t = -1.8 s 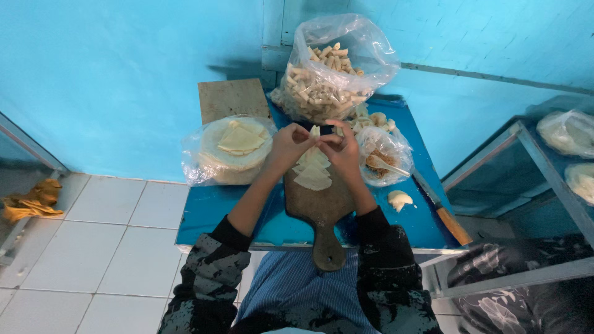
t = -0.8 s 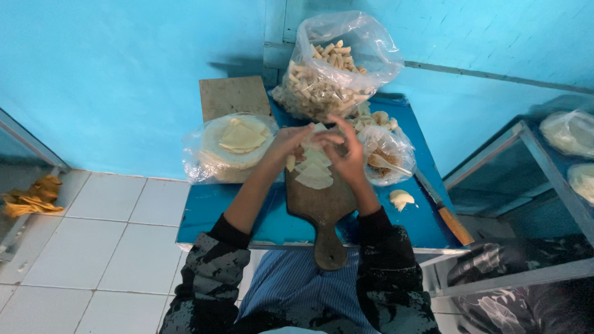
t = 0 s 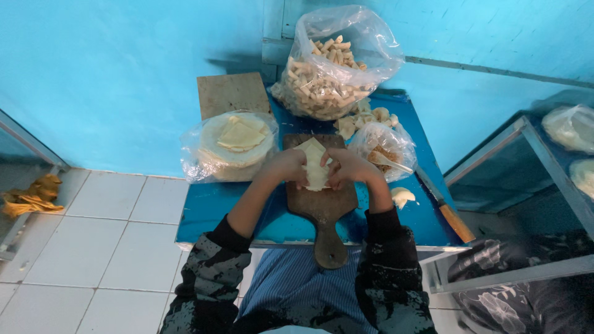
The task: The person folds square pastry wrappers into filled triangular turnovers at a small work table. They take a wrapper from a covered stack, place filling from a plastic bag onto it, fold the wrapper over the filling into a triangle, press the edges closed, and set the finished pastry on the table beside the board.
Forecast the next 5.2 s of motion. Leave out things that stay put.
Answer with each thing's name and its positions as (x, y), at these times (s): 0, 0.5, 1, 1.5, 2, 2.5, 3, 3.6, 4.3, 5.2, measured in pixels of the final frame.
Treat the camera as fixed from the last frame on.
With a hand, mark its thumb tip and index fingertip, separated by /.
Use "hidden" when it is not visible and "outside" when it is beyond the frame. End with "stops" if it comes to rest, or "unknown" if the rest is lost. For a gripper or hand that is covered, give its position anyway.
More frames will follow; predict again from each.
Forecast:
pale pastry wrapper: (316, 174) (315, 187) stops
pale pastry wrapper: hidden (314, 155) (312, 137) (313, 136) (319, 132) (319, 134) (289, 120) (319, 131) (323, 142) (319, 144)
left hand: (303, 185)/(299, 177) (313, 171)/(299, 157) (310, 138)/(313, 124) (307, 127)/(314, 129) (317, 133)/(315, 130) (314, 127)/(311, 127) (275, 110)/(280, 104) (317, 129)/(313, 128) (319, 126)/(327, 136) (322, 133)/(323, 138)
right hand: (330, 184)/(323, 166) (326, 173)/(326, 156) (319, 142)/(335, 125) (319, 141)/(332, 124) (323, 136)/(336, 121) (331, 134)/(344, 119) (363, 126)/(372, 118) (340, 133)/(350, 114) (346, 126)/(347, 109) (336, 131)/(345, 108)

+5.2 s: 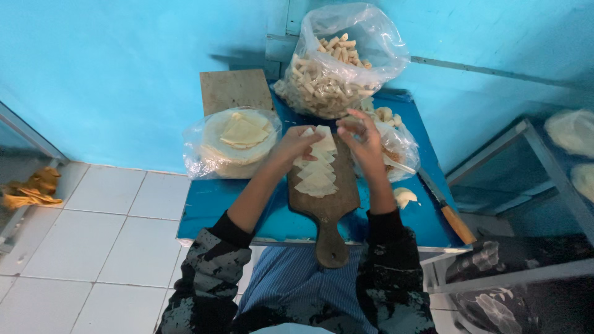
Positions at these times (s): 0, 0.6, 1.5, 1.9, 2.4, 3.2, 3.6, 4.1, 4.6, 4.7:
pale pastry wrapper: (321, 143) (320, 183) (315, 193) (315, 193) (315, 193) hidden hidden hidden hidden hidden
pale pastry wrapper: (353, 127) (337, 134) (318, 143) (325, 144) (325, 146) (322, 195) (321, 201) stops
left hand: (324, 132)/(325, 137) (309, 192)/(308, 173) (308, 145)/(312, 124) (319, 141)/(318, 130) (314, 140)/(322, 130) (311, 204)/(311, 178) (310, 179)/(308, 171) (312, 181)/(313, 178) (313, 174)/(314, 174) (316, 172)/(317, 170)
right hand: (339, 130)/(348, 108) (336, 194)/(326, 172) (324, 146)/(335, 129) (331, 145)/(341, 123) (344, 127)/(351, 111) (331, 205)/(323, 180) (348, 168)/(348, 156) (410, 207)/(407, 198) (402, 213)/(396, 196) (403, 212)/(397, 198)

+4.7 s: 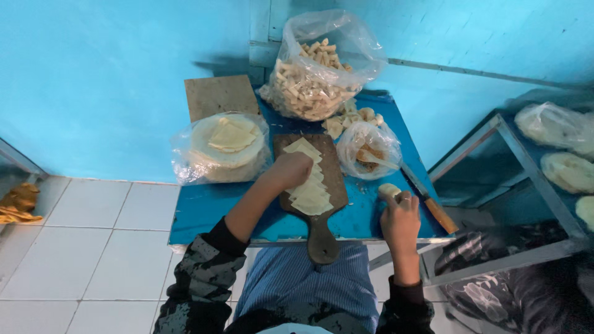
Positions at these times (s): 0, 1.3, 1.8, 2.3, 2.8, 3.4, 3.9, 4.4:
left hand: (304, 173)/(305, 172) (296, 182)/(299, 137) (288, 195)/(296, 144) (287, 195)/(294, 144) (287, 195)/(294, 144) (289, 196)/(296, 143) stops
right hand: (390, 207)/(384, 193) (320, 173)/(304, 173) (318, 188)/(301, 182) (320, 186)/(305, 178) (319, 182)/(305, 169) (313, 175)/(298, 163) (318, 171)/(306, 160) (318, 168)/(304, 160)

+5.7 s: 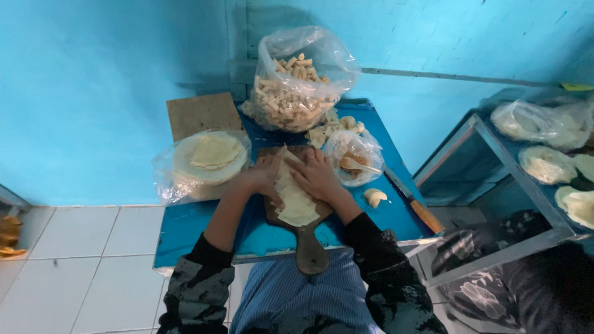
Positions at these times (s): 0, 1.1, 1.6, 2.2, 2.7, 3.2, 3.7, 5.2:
right hand: (293, 175)/(286, 158) (384, 196)/(375, 189) (377, 201)/(379, 202) (304, 159)/(291, 146) (307, 164)/(291, 145) (305, 168)/(287, 152) (307, 165)/(291, 153) (312, 170)/(301, 170)

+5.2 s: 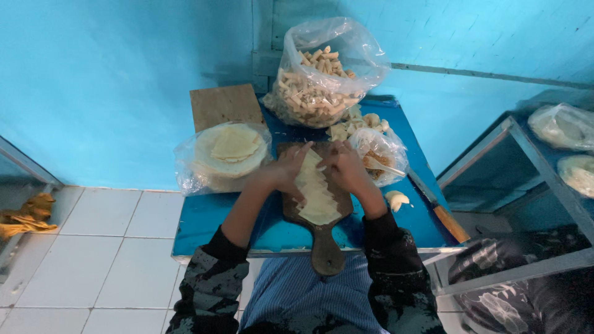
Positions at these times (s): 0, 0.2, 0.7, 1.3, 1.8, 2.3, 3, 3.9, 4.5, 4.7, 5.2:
small plastic spoon: (384, 167) (384, 167) (384, 167) (384, 167) (384, 167) (381, 167) (345, 201) (390, 171) stops
left hand: (302, 205)/(309, 141) (321, 190)/(319, 131) (325, 181)/(324, 125) (315, 159)/(311, 128) (318, 213)/(319, 200) (312, 228)/(309, 215) (306, 220)/(301, 214) (313, 212)/(314, 209) (320, 219)/(320, 213) (319, 220)/(320, 216) (320, 217)/(320, 208)
right hand: (331, 167)/(319, 166) (344, 155)/(332, 148) (342, 159)/(327, 140) (358, 145)/(353, 129) (395, 161)/(401, 144) (397, 168)/(398, 151) (371, 200)/(385, 191) (398, 193)/(408, 190) (340, 219)/(352, 194) (338, 212)/(350, 192) (329, 218)/(337, 199)

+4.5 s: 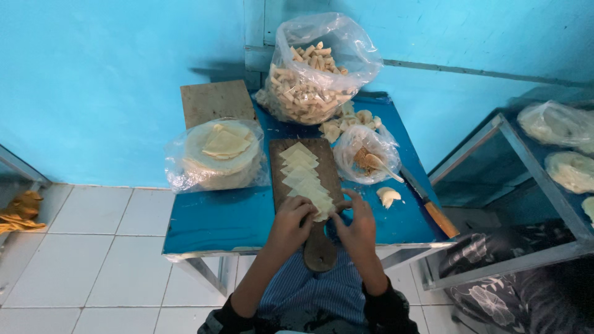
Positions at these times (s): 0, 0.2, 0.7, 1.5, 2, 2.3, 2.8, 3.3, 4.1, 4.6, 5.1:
pale pastry wrapper: (320, 208) (319, 209) (318, 205) (315, 201) (314, 198) (314, 197) (312, 196) (312, 195) (309, 193) (314, 191) (316, 192)
left hand: (313, 215)/(313, 210) (313, 216)/(313, 212) (313, 213)/(313, 204) (312, 213)/(311, 209) (308, 208)/(308, 206) (310, 210)/(308, 206) (308, 205)/(309, 203) (306, 204)/(306, 201) (301, 193)/(302, 185) (310, 199)/(304, 174) (308, 195)/(298, 172)
right hand: (333, 215)/(345, 191) (331, 209)/(343, 188) (322, 214)/(330, 196) (321, 215)/(327, 190) (320, 211)/(318, 185) (322, 208)/(319, 181) (321, 205)/(316, 179) (318, 204)/(313, 182) (316, 199)/(311, 179) (321, 193)/(332, 168) (321, 198)/(333, 167)

